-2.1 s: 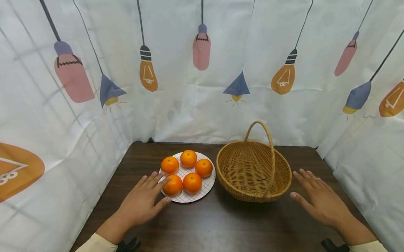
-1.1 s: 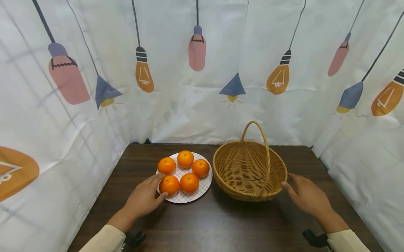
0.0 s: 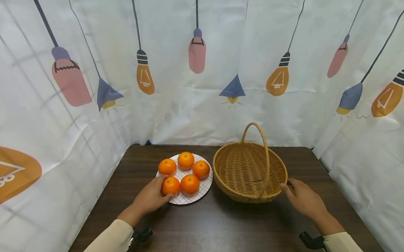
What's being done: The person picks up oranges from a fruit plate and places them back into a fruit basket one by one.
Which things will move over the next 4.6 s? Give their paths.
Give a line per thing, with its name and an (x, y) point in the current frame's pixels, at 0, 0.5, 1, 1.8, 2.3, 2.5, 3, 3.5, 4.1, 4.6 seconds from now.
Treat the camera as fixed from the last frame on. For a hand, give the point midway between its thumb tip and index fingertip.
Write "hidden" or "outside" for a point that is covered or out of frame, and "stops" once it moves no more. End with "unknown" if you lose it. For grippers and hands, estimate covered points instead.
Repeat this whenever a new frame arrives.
orange: (170, 186) (170, 184) (175, 177) (189, 171) (199, 169) (203, 168) (212, 166) (221, 167) (230, 171) (236, 174)
left hand: (163, 187) (162, 185) (167, 178) (181, 172) (192, 169) (197, 168) (206, 166) (215, 167) (225, 171) (231, 173)

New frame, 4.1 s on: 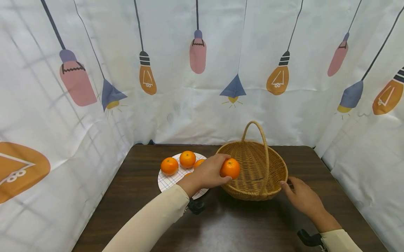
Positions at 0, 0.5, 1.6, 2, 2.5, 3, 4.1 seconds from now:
orange: (230, 169) (236, 171) (238, 178) (238, 181) stops
left hand: (225, 169) (231, 171) (234, 181) (232, 181) (235, 177) (231, 174) (192, 172)

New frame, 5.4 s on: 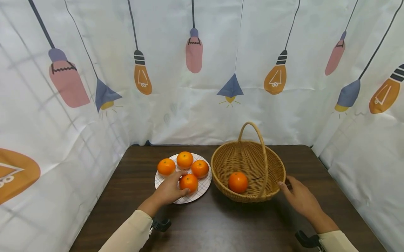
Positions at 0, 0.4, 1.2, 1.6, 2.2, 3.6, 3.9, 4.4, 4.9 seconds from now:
orange: (189, 184) (188, 184) (188, 184) (188, 182) (193, 174) (213, 164) (218, 164) (223, 167) (226, 177)
left hand: (181, 184) (181, 184) (182, 185) (182, 184) (186, 174) (208, 164) (213, 164) (219, 167) (219, 171)

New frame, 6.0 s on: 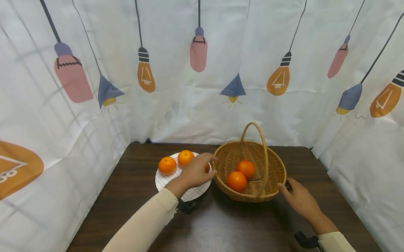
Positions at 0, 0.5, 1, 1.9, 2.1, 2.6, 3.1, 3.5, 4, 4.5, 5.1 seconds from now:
orange: (167, 166) (167, 166) (167, 166) (167, 166) (167, 166) (167, 165) (168, 166) (168, 166) (169, 166) (177, 165) (189, 166)
left hand: (211, 167) (193, 165) (176, 163) (159, 165) (157, 166) (158, 166) (159, 166) (160, 167) (161, 166) (169, 166) (182, 166)

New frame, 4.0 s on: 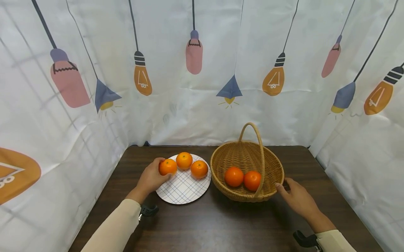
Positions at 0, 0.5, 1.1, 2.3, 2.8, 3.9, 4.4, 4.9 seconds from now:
orange: (168, 168) (175, 167) (188, 167) (210, 165) (216, 164) (227, 173) (232, 183) (234, 182)
left hand: (160, 169) (167, 168) (181, 168) (203, 166) (209, 165) (222, 173) (223, 175) (220, 176)

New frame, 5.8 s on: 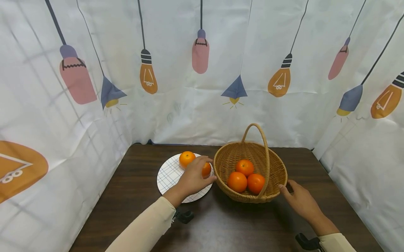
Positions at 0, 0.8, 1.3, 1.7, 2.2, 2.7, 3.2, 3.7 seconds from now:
left hand: (208, 171) (195, 171) (196, 170) (196, 170) (197, 170) stops

